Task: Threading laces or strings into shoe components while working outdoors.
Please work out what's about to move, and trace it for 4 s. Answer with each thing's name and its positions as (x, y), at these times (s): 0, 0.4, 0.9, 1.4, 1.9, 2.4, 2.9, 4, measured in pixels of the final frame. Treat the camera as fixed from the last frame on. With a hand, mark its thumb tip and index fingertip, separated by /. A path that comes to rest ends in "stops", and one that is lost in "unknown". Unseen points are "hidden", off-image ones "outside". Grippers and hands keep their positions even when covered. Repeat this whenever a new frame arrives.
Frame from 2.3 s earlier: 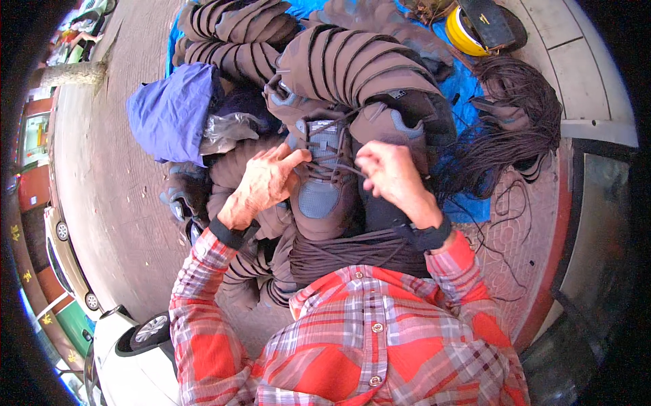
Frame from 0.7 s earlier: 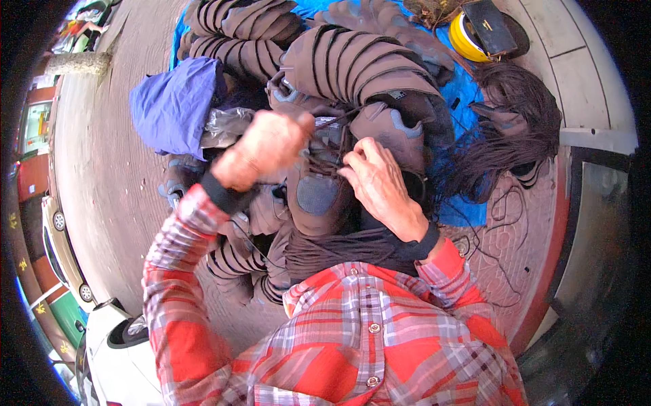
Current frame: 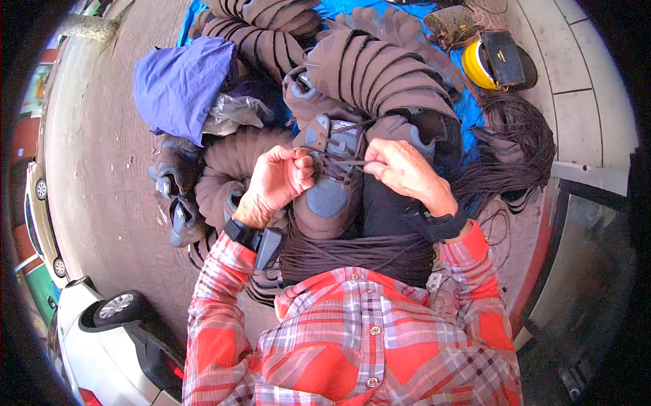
dark brown shoelace: (334, 162) (343, 165) (350, 166) (324, 151) (259, 118) (325, 162) (323, 144) (337, 156)
left hand: (291, 151)/(296, 155) (287, 145)/(291, 149) (287, 147)/(291, 151) (174, 92)/(174, 95) (139, 43)/(149, 36) (306, 152)/(311, 153) (308, 154)/(306, 149) (329, 153)/(326, 159)
right hand: (372, 164)/(377, 159) (384, 175)/(398, 179) (399, 169)/(411, 172) (369, 190)/(373, 181) (299, 166)/(301, 160) (341, 153)/(341, 145) (330, 152)/(321, 138) (339, 153)/(339, 156)

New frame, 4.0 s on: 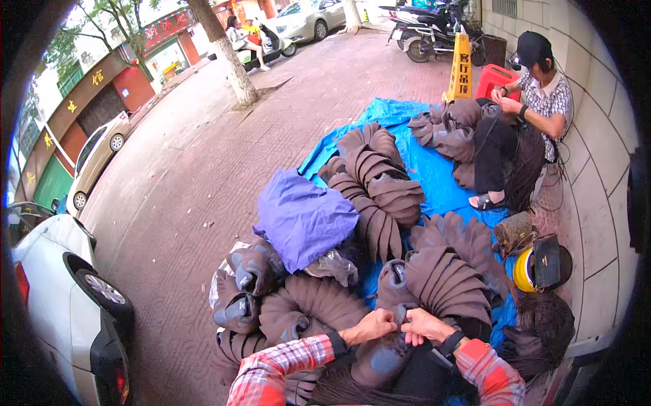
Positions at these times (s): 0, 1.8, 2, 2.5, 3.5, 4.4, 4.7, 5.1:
brown and blue shoe upper: (387, 350) (394, 340) (396, 348) (401, 344) (395, 342) stops
dark brown shoelace: (398, 328) (423, 321) (467, 336) (398, 319) (400, 331) (402, 329) (415, 333) (404, 333)
left hand: (393, 324)/(388, 327) (390, 310)/(406, 309) (431, 334)/(434, 330) (335, 280)/(332, 281) (401, 318)/(399, 315) (405, 317)/(410, 305) (399, 327)/(398, 323) (404, 331)/(400, 326)
right hand: (401, 326)/(400, 328) (537, 327)/(535, 326) (548, 337)/(548, 331) (447, 328)/(442, 323) (418, 334)/(414, 330) (420, 328)/(424, 313) (447, 356)/(450, 343) (415, 330)/(419, 336)

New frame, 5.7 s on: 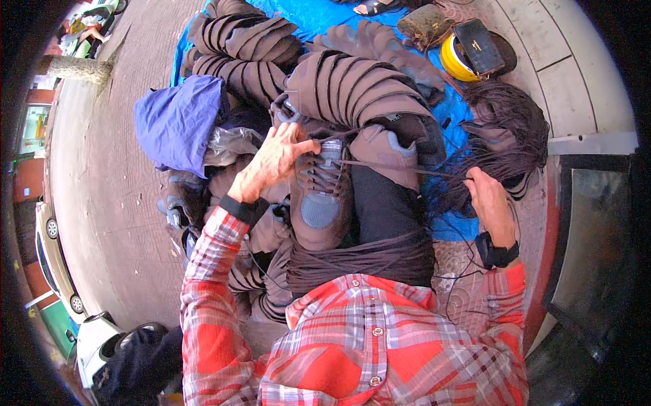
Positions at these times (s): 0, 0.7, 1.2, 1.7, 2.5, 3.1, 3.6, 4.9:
brown and blue shoe upper: (321, 193) (321, 198) (325, 195) (323, 215) (308, 174) (320, 194) (322, 210) (317, 206)
dark brown shoelace: (346, 164) (323, 179) (334, 171) (327, 168) (316, 162) (337, 171) (334, 175) (316, 158)
left hand: (292, 159)/(315, 151) (316, 167)/(316, 168) (322, 162)/(317, 159) (379, 174)/(375, 167) (362, 227)/(367, 219) (333, 155)/(339, 159) (344, 164)/(345, 167) (240, 126)/(242, 130)
right hand: (470, 179)/(475, 179) (334, 161)/(340, 157) (364, 158)/(370, 158) (499, 186)/(494, 184) (389, 157)/(386, 146) (354, 167)/(355, 164) (353, 177)/(356, 149) (351, 168)/(361, 170)

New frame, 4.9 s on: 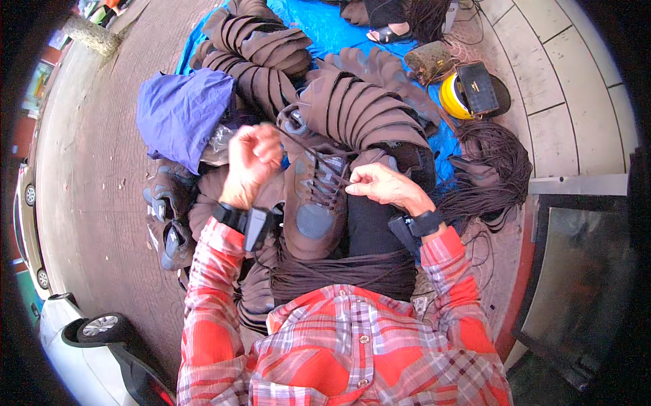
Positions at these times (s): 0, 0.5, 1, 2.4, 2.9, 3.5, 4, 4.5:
dark brown shoelace: (322, 173) (318, 175) (344, 172) (364, 154) (353, 147) (357, 153) (357, 153) (363, 158)
left hand: (256, 129)/(257, 133) (322, 151)/(310, 147) (353, 94)/(360, 108) (357, 155)/(370, 151) (355, 145)/(354, 150) (356, 154)/(352, 161) (359, 149)/(357, 154) (362, 152)/(364, 160)
right hand: (352, 186)/(360, 189) (341, 97)/(343, 116) (385, 99)/(374, 101) (390, 148)/(374, 149) (356, 157)/(357, 136) (367, 154)/(364, 148) (366, 152)/(365, 149) (368, 155)/(368, 155)

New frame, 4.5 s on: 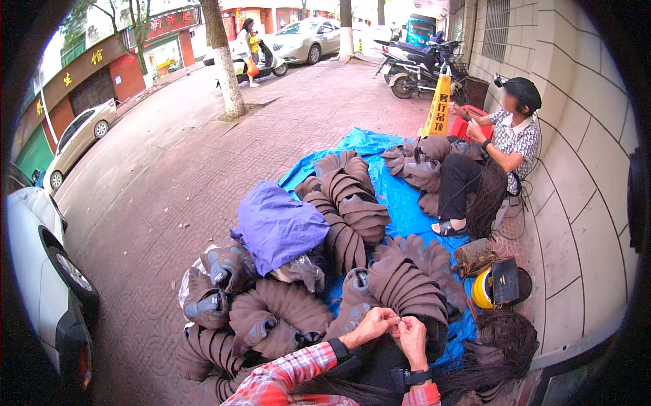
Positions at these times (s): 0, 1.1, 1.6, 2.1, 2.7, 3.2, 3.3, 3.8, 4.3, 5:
dark brown shoelace: (397, 322) (359, 335) (359, 335) (359, 335) hidden hidden hidden hidden hidden hidden
brown and blue shoe upper: hidden hidden hidden hidden (367, 358) (356, 362) (352, 355) (350, 344) (360, 351) (362, 357)
left hand: (399, 317)/(398, 323) (361, 305)/(355, 300) (361, 311)/(368, 315) (354, 319)/(368, 310) (351, 345)/(350, 337) (373, 334)/(354, 320) (375, 328)/(360, 317) (362, 306)/(360, 315) (382, 311)/(381, 311) (370, 325)/(372, 309)
right hand: (401, 321)/(400, 321) (412, 333)/(427, 314) (401, 345)/(408, 315) (402, 326)/(402, 302) (375, 338)/(397, 308) (399, 354)/(407, 328) (405, 351)/(408, 327) (433, 341)/(436, 322) (432, 340)/(435, 330) (380, 349)/(382, 343)

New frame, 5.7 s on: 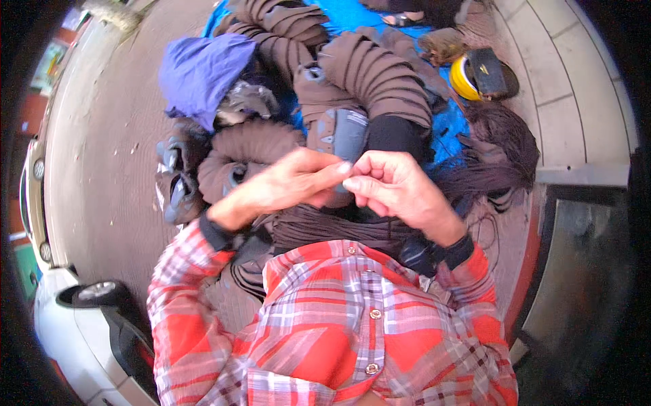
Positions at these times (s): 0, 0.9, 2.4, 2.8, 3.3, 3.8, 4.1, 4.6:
brown and blue shoe upper: (339, 140) (339, 140) (341, 153) (342, 151) (342, 146) (342, 153) (342, 149) (337, 153)
dark brown shoelace: (346, 178) (412, 189) (339, 162) stops
left hand: (339, 176)/(334, 181) (135, 171)/(135, 180) (329, 162)/(327, 149) (334, 162)/(334, 150) (335, 162)/(336, 154) (336, 166)/(337, 156) (337, 159)/(336, 152) (299, 141)/(297, 134)
right hand: (350, 194)/(350, 199) (497, 200)/(494, 196) (356, 165)/(357, 164) (356, 164)/(353, 154) (347, 167)/(343, 153) (355, 170)/(350, 154) (358, 163)/(354, 147) (369, 195)/(368, 178)

